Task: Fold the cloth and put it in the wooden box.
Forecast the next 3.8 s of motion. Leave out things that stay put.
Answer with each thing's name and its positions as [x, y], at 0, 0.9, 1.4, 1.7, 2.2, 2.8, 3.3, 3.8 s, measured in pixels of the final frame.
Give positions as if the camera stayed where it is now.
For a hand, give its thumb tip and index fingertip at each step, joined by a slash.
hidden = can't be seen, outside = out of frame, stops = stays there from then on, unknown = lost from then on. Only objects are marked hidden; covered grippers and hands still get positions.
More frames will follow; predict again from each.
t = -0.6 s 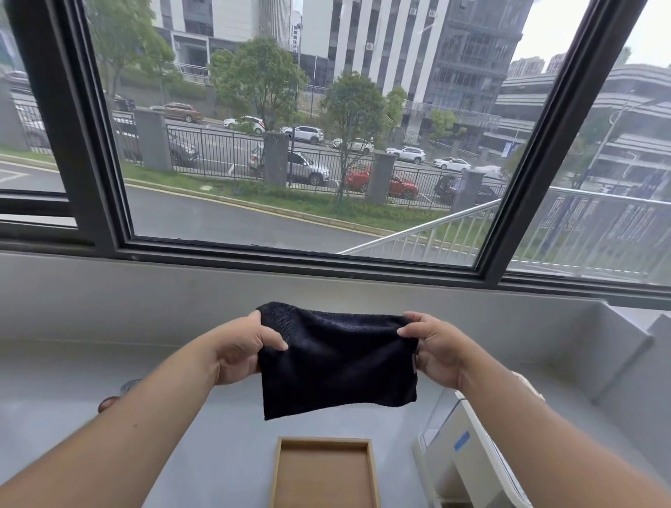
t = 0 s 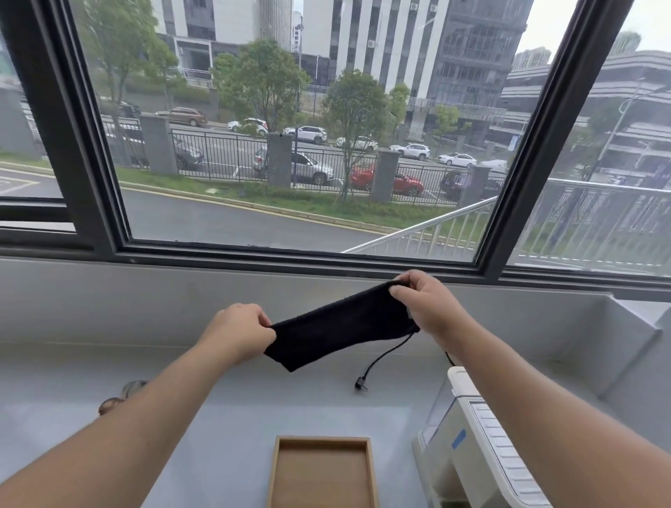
dark navy cloth: [341, 325] [365, 341] [358, 334] [356, 346] [342, 391] [338, 434] [329, 482] [326, 491]
left hand: [267, 333]/[268, 334] [364, 289]/[385, 301] [343, 307]/[353, 306] [330, 335]/[312, 309] [323, 380]/[328, 367] [320, 400]/[325, 400] [313, 475]/[301, 438] [317, 469]/[298, 434]
right hand: [391, 289]/[389, 290] [406, 299]/[389, 338] [372, 315]/[356, 305] [368, 329]/[380, 298] [370, 389]/[359, 378] [361, 399]/[347, 399] [344, 474]/[348, 446] [339, 471]/[346, 437]

